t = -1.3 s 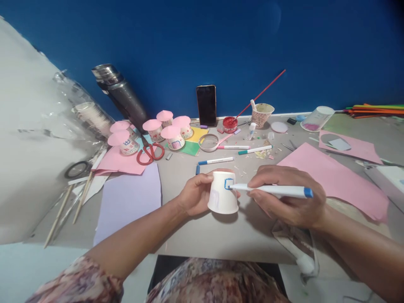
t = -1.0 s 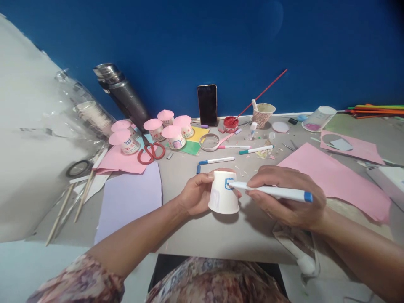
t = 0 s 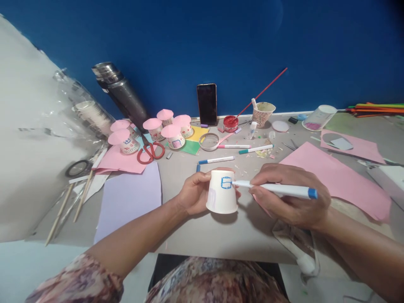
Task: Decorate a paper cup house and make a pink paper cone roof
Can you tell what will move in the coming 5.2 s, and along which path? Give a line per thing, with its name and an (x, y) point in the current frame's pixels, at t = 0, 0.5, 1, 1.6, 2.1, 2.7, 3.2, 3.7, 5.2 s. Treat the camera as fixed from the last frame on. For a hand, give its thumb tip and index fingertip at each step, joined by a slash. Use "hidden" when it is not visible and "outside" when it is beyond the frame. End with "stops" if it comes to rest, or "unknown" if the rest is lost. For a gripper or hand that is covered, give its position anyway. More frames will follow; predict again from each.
white paper cup with blue window drawings: (222, 192) (223, 193) (223, 193) (223, 192) (223, 192) (222, 192) (222, 193) (222, 192) (232, 173)
white marker with blue end: (276, 189) (278, 188) (275, 191) (273, 195) (275, 188) (273, 193) (276, 189) (281, 188) (247, 157)
left hand: (210, 176)/(231, 172) (211, 178)/(232, 173) (212, 178)/(232, 173) (211, 178)/(232, 172) (212, 177)/(232, 173) (211, 176)/(231, 172) (212, 178)/(233, 174) (212, 176)/(232, 173) (229, 192)/(217, 151)
right hand: (254, 185)/(253, 194) (254, 185)/(252, 193) (252, 188)/(249, 194) (252, 192)/(247, 197) (252, 186)/(250, 190) (251, 192)/(247, 196) (254, 186)/(250, 191) (256, 187)/(250, 191) (240, 195)/(235, 146)

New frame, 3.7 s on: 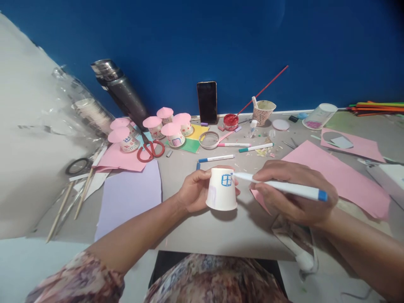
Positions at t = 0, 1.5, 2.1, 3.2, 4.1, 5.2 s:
white paper cup with blue window drawings: (222, 189) (232, 171) (259, 166) (221, 166) (212, 158) (226, 174)
white marker with blue end: (281, 185) (248, 155) hidden (235, 177) (243, 207) (259, 181)
left hand: (212, 174)/(232, 170) (228, 190)/(217, 149) (216, 176)/(218, 156) (224, 178)/(214, 147) (214, 171)/(201, 143) (223, 189)/(224, 158)
right hand: (256, 184)/(250, 188) (240, 193)/(235, 144) (281, 149)/(246, 159) (258, 175)/(257, 186) (244, 209)/(241, 210) (247, 182)/(241, 184)

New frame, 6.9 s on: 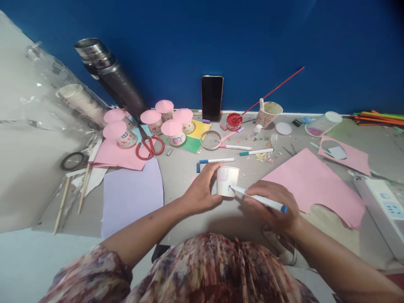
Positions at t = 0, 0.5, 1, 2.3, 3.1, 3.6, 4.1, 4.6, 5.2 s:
white marker with blue end: (259, 198) (260, 197) (263, 198) (265, 204) (259, 204) (259, 205) (264, 204) stops
right hand: (248, 197)/(245, 198) (248, 195)/(246, 197) (251, 195)/(249, 198) (253, 202)/(250, 204) (247, 206)/(246, 205) (246, 207)/(245, 206) (251, 205)/(249, 204) (255, 199)/(252, 201) (253, 203)/(250, 204)

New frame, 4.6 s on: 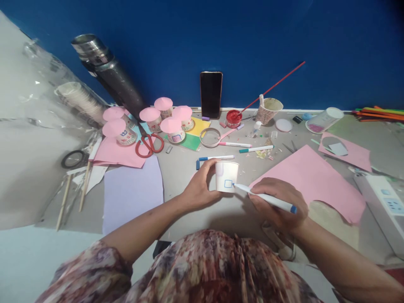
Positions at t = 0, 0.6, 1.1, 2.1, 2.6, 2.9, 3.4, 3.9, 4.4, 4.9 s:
white marker with blue end: (265, 197) (264, 200) (265, 196) (258, 201) (261, 200) (259, 200) (265, 199) (265, 199) (261, 200) (272, 189)
right hand: (254, 195)/(251, 197) (252, 198)/(249, 200) (254, 193)/(250, 196) (247, 200)/(245, 201) (249, 201)/(247, 202) (247, 200)/(245, 201) (253, 195)/(250, 201) (251, 195)/(250, 202) (249, 197)/(247, 202) (259, 183)/(258, 190)

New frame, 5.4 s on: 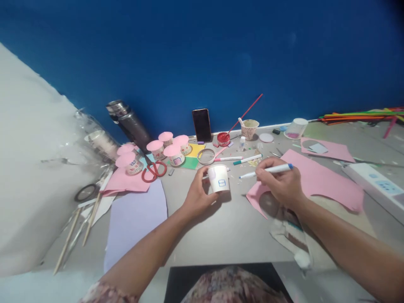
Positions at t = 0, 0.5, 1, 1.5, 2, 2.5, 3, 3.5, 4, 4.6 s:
white paper cup with blue window drawings: (218, 178) (215, 172) (222, 180) (226, 184) stops
white marker with blue end: (268, 171) (262, 160) (261, 180) (260, 179) (257, 182) (257, 183) (255, 187) (257, 184) stops
left hand: (221, 190)/(212, 167) (220, 184)/(207, 162) (221, 190)/(215, 167) (224, 197)/(221, 172) (225, 200)/(222, 174) stops
right hand: (255, 169)/(258, 174) (258, 154)/(262, 162) (248, 181)/(249, 184) (249, 177)/(251, 184) (245, 182)/(246, 187) (242, 184)/(245, 188) (241, 188)/(245, 194) (242, 185)/(245, 189) stops

